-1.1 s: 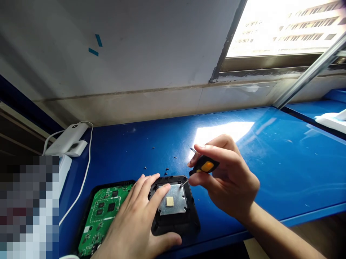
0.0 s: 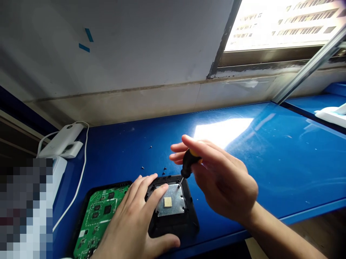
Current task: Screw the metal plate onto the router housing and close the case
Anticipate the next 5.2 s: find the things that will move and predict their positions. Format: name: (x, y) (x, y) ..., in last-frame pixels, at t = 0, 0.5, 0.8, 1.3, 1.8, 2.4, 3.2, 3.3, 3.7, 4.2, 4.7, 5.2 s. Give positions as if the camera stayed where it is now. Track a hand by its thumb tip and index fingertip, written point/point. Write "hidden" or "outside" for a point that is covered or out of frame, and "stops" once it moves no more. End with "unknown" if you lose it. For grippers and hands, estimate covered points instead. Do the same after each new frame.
black and yellow screwdriver: (188, 165) (187, 167) (192, 169) (189, 169) (190, 175) (189, 171) (188, 169) (193, 171) (187, 170) (188, 170) (190, 175) (189, 171)
right hand: (193, 167)/(182, 141) (188, 166)/(177, 145) (201, 170)/(181, 148) (199, 166)/(178, 147) (193, 175)/(182, 160) (200, 168)/(181, 149) (185, 168)/(180, 145) (176, 173)/(179, 158) (191, 170)/(180, 152) (198, 170)/(182, 151) (199, 178)/(184, 159) (181, 166)/(178, 154)

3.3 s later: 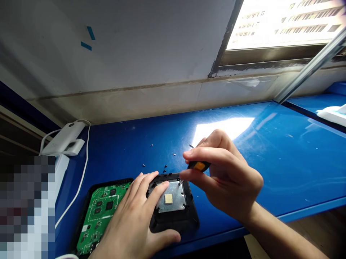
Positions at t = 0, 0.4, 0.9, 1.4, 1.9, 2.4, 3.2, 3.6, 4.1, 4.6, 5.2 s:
black and yellow screwdriver: (195, 168) (188, 166) (190, 167) (192, 171) (190, 167) (188, 167) (189, 167) (186, 167) (192, 167) (183, 162) (182, 162)
right hand: (178, 170)/(181, 154) (192, 167)/(183, 149) (200, 167)/(184, 147) (200, 174)/(186, 155) (182, 162)/(180, 150) (188, 166)/(180, 145) (193, 167)/(179, 144) (184, 165)/(176, 154) (184, 168)/(184, 147) (178, 167)/(188, 152) (178, 164)/(185, 148)

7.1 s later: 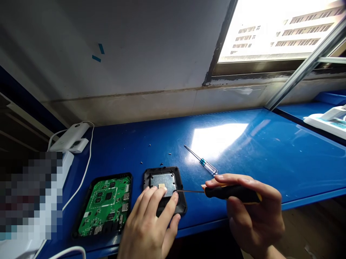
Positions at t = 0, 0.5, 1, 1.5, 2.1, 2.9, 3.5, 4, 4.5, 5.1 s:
black and yellow screwdriver: (219, 192) (208, 164) (178, 152) (178, 153) (178, 152) (181, 158) (184, 166) (180, 169) (180, 168) (181, 165)
small black screw: (175, 191) (176, 177) (173, 187) (170, 186) (170, 186) (169, 184) (172, 182) (171, 182) (169, 182) (168, 182)
right hand: (230, 194)/(243, 183) (201, 166)/(225, 145) (171, 145)/(174, 128) (173, 144)/(176, 128) (174, 143)/(177, 128) (177, 155)/(180, 133) (188, 168)/(179, 147) (188, 170)/(173, 156) (193, 165)/(172, 150) (194, 160)/(176, 142)

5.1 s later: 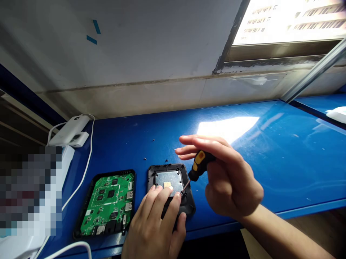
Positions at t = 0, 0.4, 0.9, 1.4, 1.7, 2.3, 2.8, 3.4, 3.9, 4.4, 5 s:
black and yellow screwdriver: (197, 168) (200, 175) (199, 175) (199, 176) (195, 169) (194, 166) (195, 171) (199, 180) (197, 171) (194, 172) (199, 169)
left hand: (176, 208)/(180, 193) (175, 207)/(181, 195) (175, 208)/(182, 196) (175, 207)/(181, 197) (175, 208)/(182, 196) (175, 210)/(182, 197) (176, 209)/(183, 196) (176, 208)/(182, 196) (176, 210)/(181, 198) (175, 209)/(182, 198) (173, 214)/(174, 189)
right hand: (210, 162)/(192, 141) (207, 172)/(196, 143) (189, 181)/(186, 155) (191, 182)/(185, 161) (197, 168)/(189, 148) (197, 165)/(188, 138) (211, 160)/(182, 150) (209, 167)/(183, 164) (187, 178)/(182, 155) (185, 172)/(179, 158) (186, 173)/(185, 153)

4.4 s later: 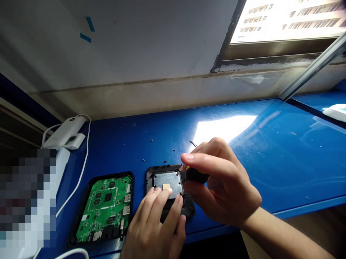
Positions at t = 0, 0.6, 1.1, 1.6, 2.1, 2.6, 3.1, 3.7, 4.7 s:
black and yellow screwdriver: (194, 176) (199, 173) (198, 172) (194, 173) (193, 175) (193, 179) (194, 172) (184, 147) (187, 154)
small black screw: hidden hidden hidden hidden hidden hidden (163, 163) (162, 155) (147, 174)
left hand: (175, 211)/(182, 200) (172, 217)/(173, 191) (163, 215)/(155, 167) (164, 216)/(156, 169) (165, 217)/(157, 169) (165, 215)/(157, 170) (166, 216)/(157, 169) (166, 216)/(157, 170) (164, 217)/(156, 185)
right hand: (184, 175)/(178, 161) (185, 177)/(183, 156) (189, 177)/(183, 155) (185, 179)/(184, 156) (203, 178)/(179, 158) (182, 178)/(176, 165) (187, 169)/(192, 144) (182, 152)/(187, 136) (188, 154)/(199, 134)

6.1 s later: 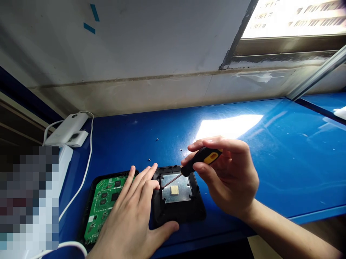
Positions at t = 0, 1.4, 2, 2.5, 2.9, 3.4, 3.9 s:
black and yellow screwdriver: (195, 163) (198, 167) (199, 178) stops
small black screw: (162, 188) (164, 186) (167, 184) (169, 183) stops
left hand: (169, 215)/(161, 191) (170, 217)/(159, 194) (170, 218)/(164, 191) (171, 217)/(168, 187) (170, 216)/(167, 189) (169, 218)/(162, 192) (169, 216)/(165, 190)
right hand: (191, 165)/(203, 146) (195, 168)/(210, 155) (190, 188)/(207, 173) (190, 189)/(206, 169) (190, 189)/(205, 171) (191, 189)/(207, 172) (193, 188)/(205, 176)

